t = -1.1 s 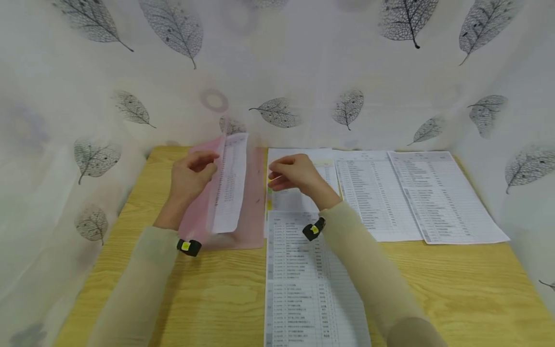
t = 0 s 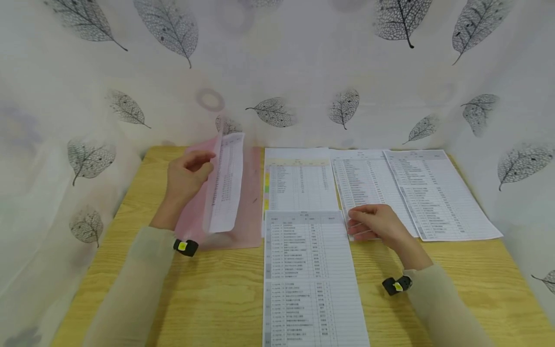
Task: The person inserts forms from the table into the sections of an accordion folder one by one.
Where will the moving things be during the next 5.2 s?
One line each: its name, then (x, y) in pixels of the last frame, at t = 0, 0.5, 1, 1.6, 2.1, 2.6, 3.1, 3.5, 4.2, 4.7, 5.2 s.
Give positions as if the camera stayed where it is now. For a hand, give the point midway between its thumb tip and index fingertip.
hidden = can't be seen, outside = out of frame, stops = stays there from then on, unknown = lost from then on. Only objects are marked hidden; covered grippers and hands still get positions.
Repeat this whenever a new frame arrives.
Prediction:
white form with gray header: (312, 279) (312, 279) (310, 278) (303, 276) (317, 266) (327, 254) (316, 248) (318, 248) (324, 243) (315, 217) (299, 192)
right hand: (349, 214) (349, 234) (344, 237) (338, 236) (346, 223) (348, 217) (347, 219) (348, 218) (352, 217) (349, 199) (334, 175)

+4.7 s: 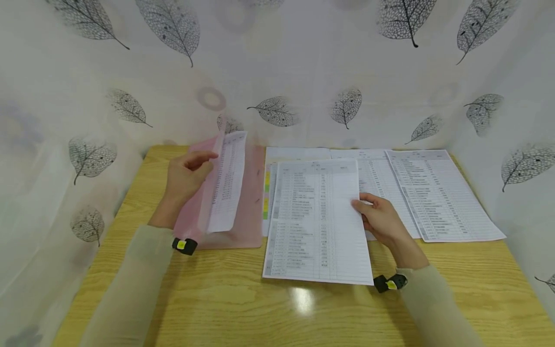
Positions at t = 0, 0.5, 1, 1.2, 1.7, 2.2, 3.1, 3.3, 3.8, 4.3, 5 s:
white form with gray header: (317, 218) (301, 192) (292, 183) (288, 183) (276, 181) (269, 179) (247, 188) (246, 189) (242, 191) (238, 190) (237, 192)
right hand: (351, 199) (336, 175) (327, 168) (324, 166) (309, 163) (303, 160) (272, 167) (264, 167) (262, 171) (251, 171) (244, 171)

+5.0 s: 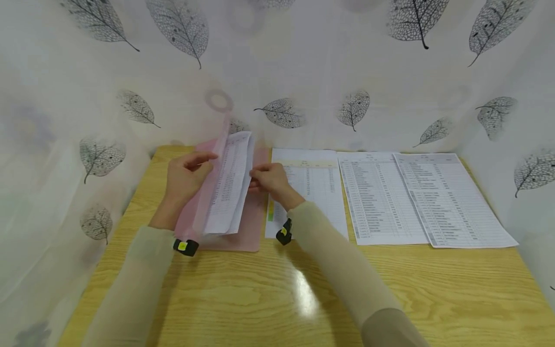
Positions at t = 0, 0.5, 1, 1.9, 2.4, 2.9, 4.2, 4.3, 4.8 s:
right hand: (250, 172) (249, 173) (257, 173) (331, 173) (341, 178) stops

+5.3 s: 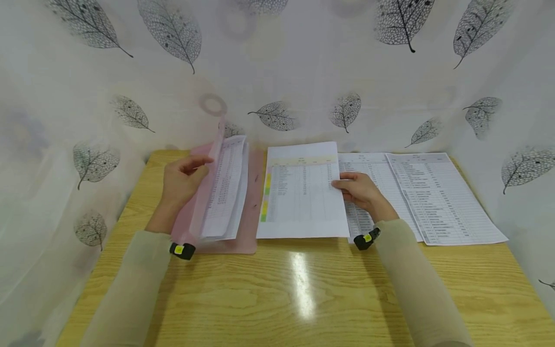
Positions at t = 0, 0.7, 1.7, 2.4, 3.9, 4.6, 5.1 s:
form with yellow and green markings: (303, 189) (290, 187) (268, 187) (257, 190) (254, 198) (248, 204) (245, 203)
right hand: (333, 179) (321, 177) (298, 176) (279, 179) (260, 189) (251, 191) (249, 188)

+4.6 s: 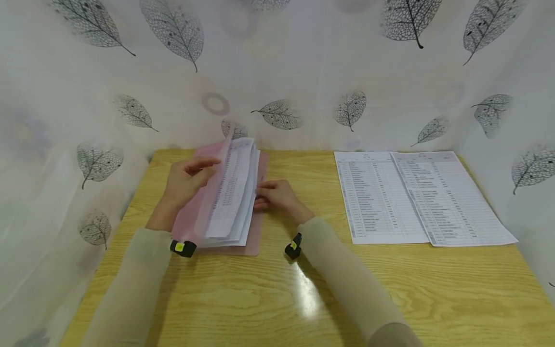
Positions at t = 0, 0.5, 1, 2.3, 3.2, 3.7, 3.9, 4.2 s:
right hand: (254, 190) (252, 187) (252, 188) (319, 183) (394, 181) (441, 184) (469, 187) unknown

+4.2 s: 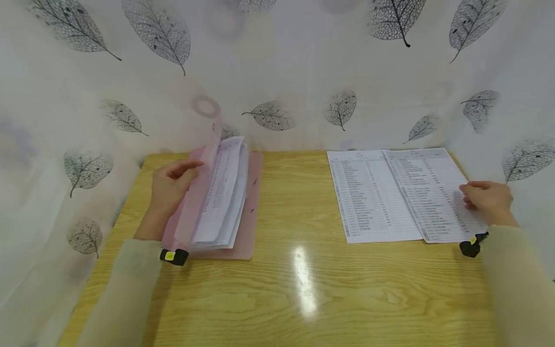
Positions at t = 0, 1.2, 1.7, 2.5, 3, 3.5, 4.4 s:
white printed form: (438, 192) (437, 194) (426, 195) (406, 197) (390, 195) (364, 189) (309, 192)

